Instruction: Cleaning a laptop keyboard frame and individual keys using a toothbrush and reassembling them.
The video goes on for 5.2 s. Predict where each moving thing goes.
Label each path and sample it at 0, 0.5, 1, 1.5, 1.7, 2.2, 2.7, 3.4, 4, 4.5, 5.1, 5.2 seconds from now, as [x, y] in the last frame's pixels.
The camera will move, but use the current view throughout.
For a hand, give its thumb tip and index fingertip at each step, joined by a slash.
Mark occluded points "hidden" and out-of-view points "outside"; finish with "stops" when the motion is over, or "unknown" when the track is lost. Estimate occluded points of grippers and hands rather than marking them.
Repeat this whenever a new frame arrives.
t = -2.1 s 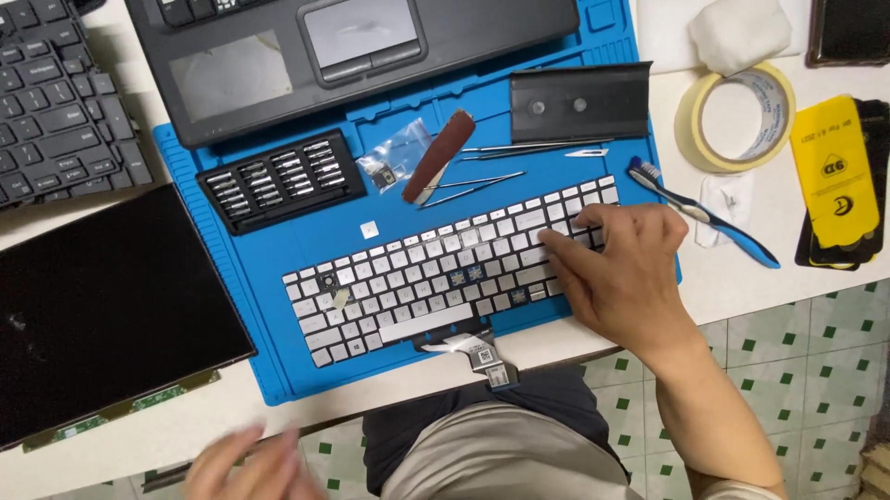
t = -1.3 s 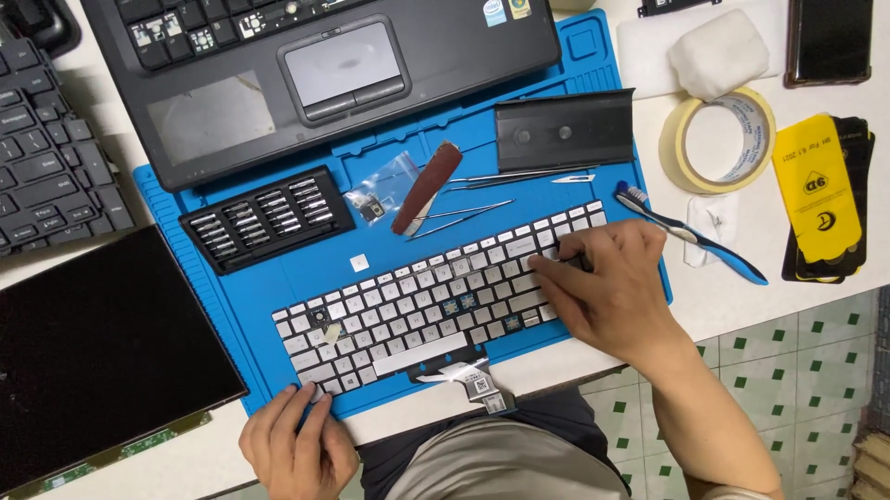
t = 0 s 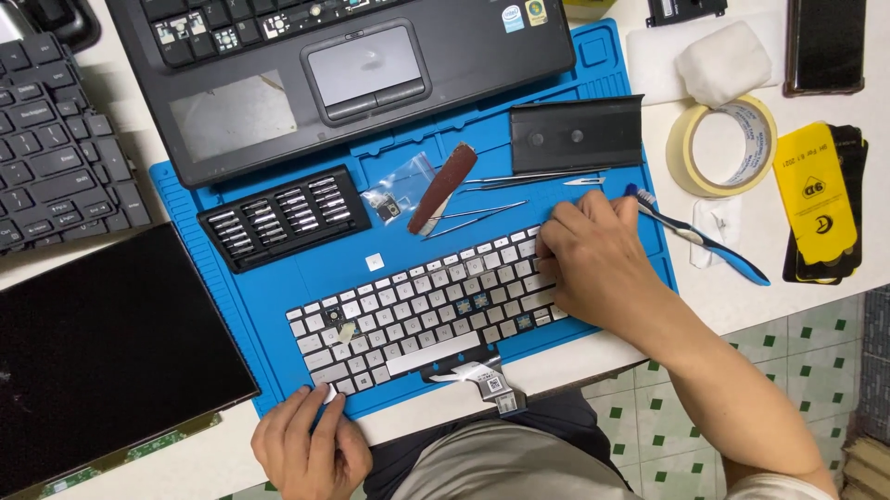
blue and white toothbrush: [695, 237] [695, 237] [695, 237] [695, 237] [695, 237] [695, 237] [695, 237] [695, 237] [691, 264] [567, 252] [575, 262] [576, 261]
silver keycap: [523, 268] [523, 268] [523, 268] [523, 268] hidden hidden hidden [556, 328] [489, 259] [467, 246] [472, 260] [473, 260]
left hand: [336, 413]/[342, 398] [337, 413]/[342, 398] [334, 413]/[342, 399] [338, 413]/[347, 399] [336, 411]/[345, 397] [334, 410]/[340, 396] [381, 449]/[394, 444] [576, 356]/[573, 350] [487, 267]/[489, 276] [469, 261]/[467, 272] [479, 274]/[489, 245] [476, 275]/[487, 254]
right hand: [564, 259]/[553, 257] [554, 264]/[541, 261] [559, 270]/[541, 262] [534, 259]/[533, 267] [551, 259]/[536, 269] [548, 262]/[540, 279] [590, 300]/[577, 324] [575, 355]/[594, 322] [693, 257]/[678, 252] [559, 258]/[547, 253] [573, 270]/[554, 261] [572, 269]/[554, 262]

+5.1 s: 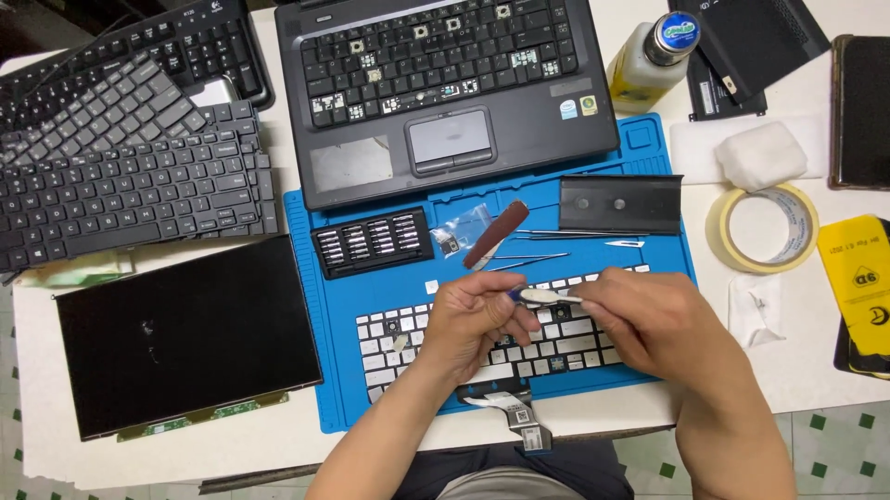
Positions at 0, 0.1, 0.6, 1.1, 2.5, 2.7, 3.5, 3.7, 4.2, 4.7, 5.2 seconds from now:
blue and white toothbrush: [598, 301] [599, 300] [600, 304] [603, 306] [624, 310] [622, 307] [660, 352] [655, 347] [655, 333] [658, 337] [647, 331]
silver keycap: [512, 296] [512, 296] [511, 297] [510, 296] [511, 300] [512, 298] [484, 350] [476, 384] [484, 389] stops
left hand: [513, 301]/[525, 280] [510, 301]/[523, 287] [506, 296]/[522, 286] [503, 292]/[523, 287] [504, 296]/[522, 296] [504, 297]/[522, 293] [483, 367]/[489, 354] [477, 394]/[480, 382] [484, 398]/[484, 383] [481, 399]/[479, 382] [480, 401]/[477, 386]
right hand: [592, 305]/[578, 297] [592, 304]/[577, 298] [600, 302]/[581, 297] [601, 313]/[582, 312] [596, 308]/[582, 306] [597, 310]/[581, 309] [630, 342]/[632, 336] [618, 337]/[627, 345] [638, 328]/[629, 334] [635, 326]/[632, 335] [625, 322]/[615, 332]

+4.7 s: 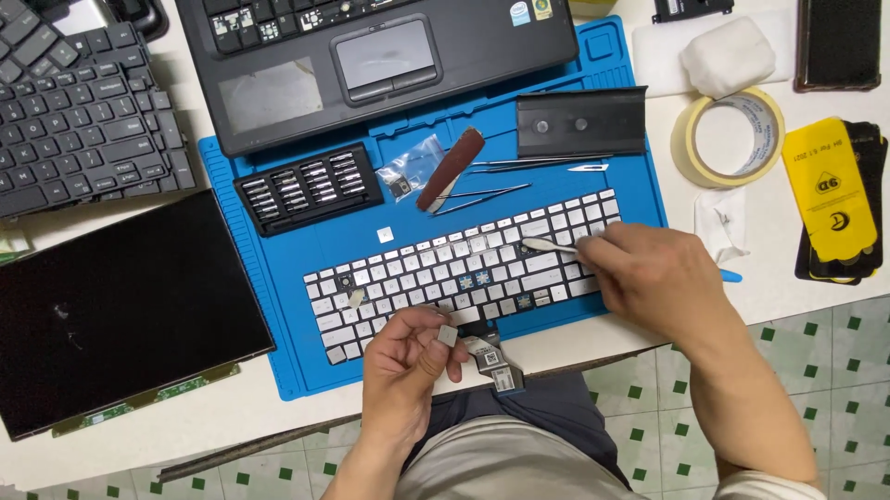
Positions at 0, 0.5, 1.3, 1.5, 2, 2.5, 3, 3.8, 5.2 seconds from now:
blue and white toothbrush: [626, 260] [614, 255] [621, 259] [622, 260] [720, 235] [711, 210] stops
silver keycap: [446, 335] [447, 338] [458, 330] [465, 325] [488, 314] [521, 292] [528, 287] [527, 245] hidden
left hand: [445, 342]/[442, 325] [444, 345]/[441, 330] [455, 336]/[455, 321] [463, 333]/[464, 319] [485, 326]/[485, 308] [513, 297]/[500, 273] [516, 293]/[505, 272] [506, 314]/[522, 259] [521, 282]/[522, 244]
right hand: [602, 251]/[600, 260] [592, 248]/[583, 258] [598, 258]/[588, 268] [599, 258]/[593, 268] [689, 212]/[693, 211] [545, 289]/[537, 280] [534, 288]/[531, 278] [531, 251]/[537, 239] [538, 248]/[554, 260]

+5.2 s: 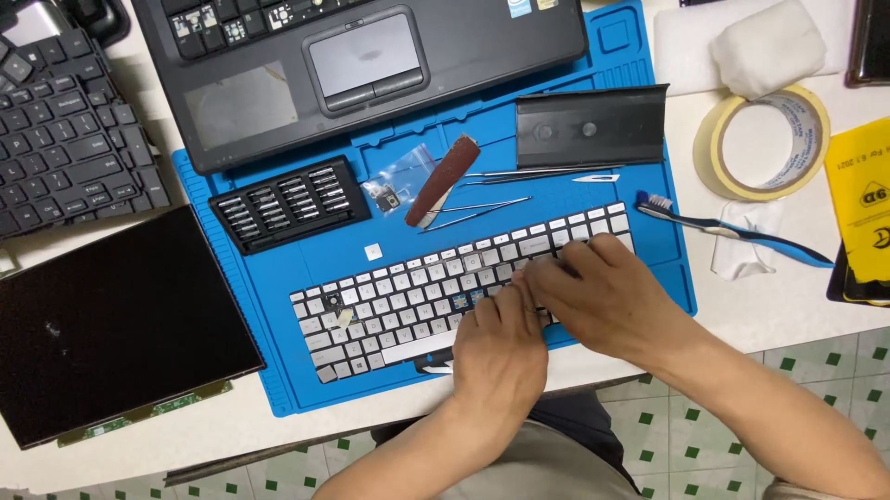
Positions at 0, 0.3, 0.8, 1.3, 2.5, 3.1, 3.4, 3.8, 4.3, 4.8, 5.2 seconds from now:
blue and white toothbrush: [731, 229] [731, 229] [731, 229] [731, 229] [741, 238] [620, 280] [630, 280] [624, 283] [645, 278] [624, 271] [619, 274]
left hand: [517, 308]/[518, 268] [515, 346]/[507, 306] [475, 379]/[472, 351] [339, 385]/[339, 362] [305, 391]/[309, 367] stops
right hand: [533, 275]/[551, 287] [549, 282]/[530, 265] [552, 281]/[529, 268] [559, 286]/[532, 272] [725, 242]/[730, 224] [633, 290]/[590, 275] [642, 294]/[592, 276] [637, 288]/[583, 273] [661, 298]/[602, 269] [635, 281]/[592, 265] [631, 290]/[583, 273]

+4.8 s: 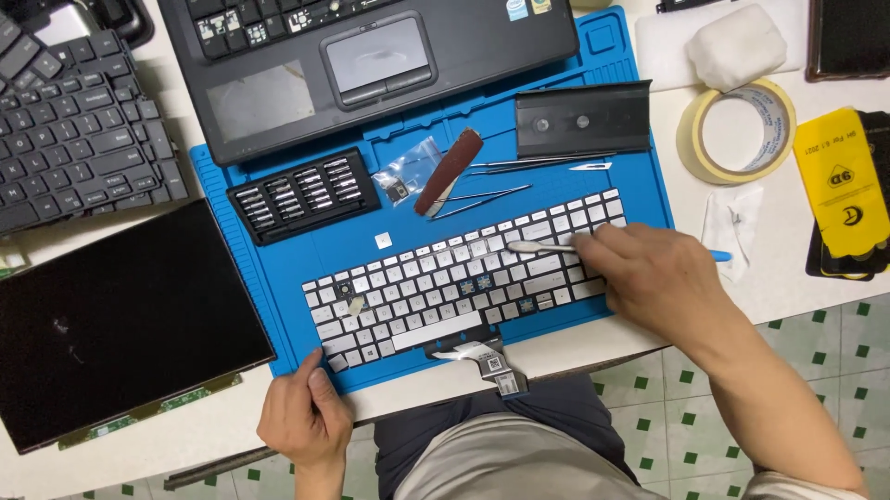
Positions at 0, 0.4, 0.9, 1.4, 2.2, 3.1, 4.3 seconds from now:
blue and white toothbrush: [617, 251] [612, 255] [655, 237] [654, 245] [658, 245] [633, 301] [618, 281]
silver keycap: [509, 257] [509, 257] [509, 257] hidden hidden [485, 275] [433, 313]
left hand: [316, 374]/[318, 354] [316, 374]/[319, 354] [447, 295]/[450, 278] [504, 257]/[500, 262] [489, 272]/[494, 258] [480, 281]/[482, 263] [422, 321]/[423, 298]
right hand: [628, 262]/[587, 247] [624, 271]/[579, 256] [662, 238]/[641, 219] [660, 245]/[639, 227] [656, 244]/[637, 228] [615, 299]/[607, 277] [606, 263]/[600, 272]

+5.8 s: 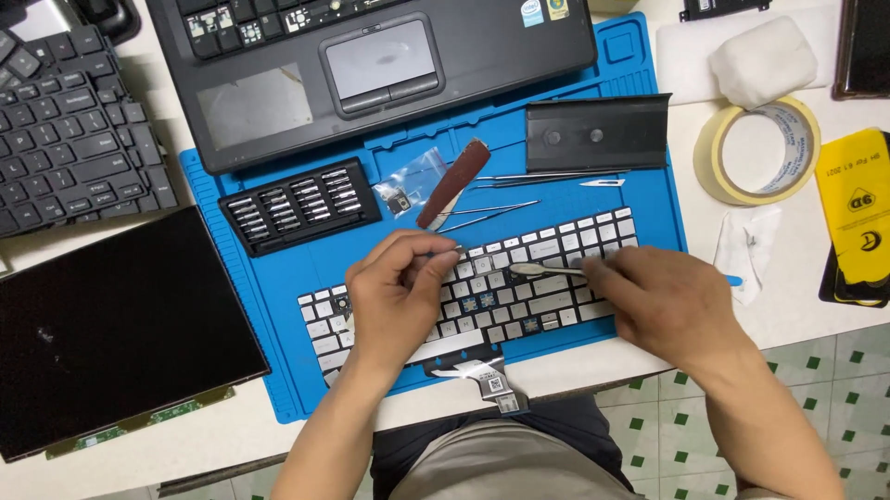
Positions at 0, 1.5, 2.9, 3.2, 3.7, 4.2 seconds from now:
blue and white toothbrush: [623, 275] [622, 282] [751, 240] stops
silver keycap: [460, 251] [453, 252] [518, 271] stops
left hand: [451, 251]/[456, 250] [443, 255]/[444, 249] [513, 275]/[517, 269] [506, 279]/[515, 270] [505, 280]/[515, 270] [491, 320]/[517, 307]
right hand: [630, 286]/[594, 265] [626, 291]/[589, 281] [741, 230]/[745, 229] [628, 276]/[623, 265] [543, 301]/[525, 289] [540, 284]/[527, 277]

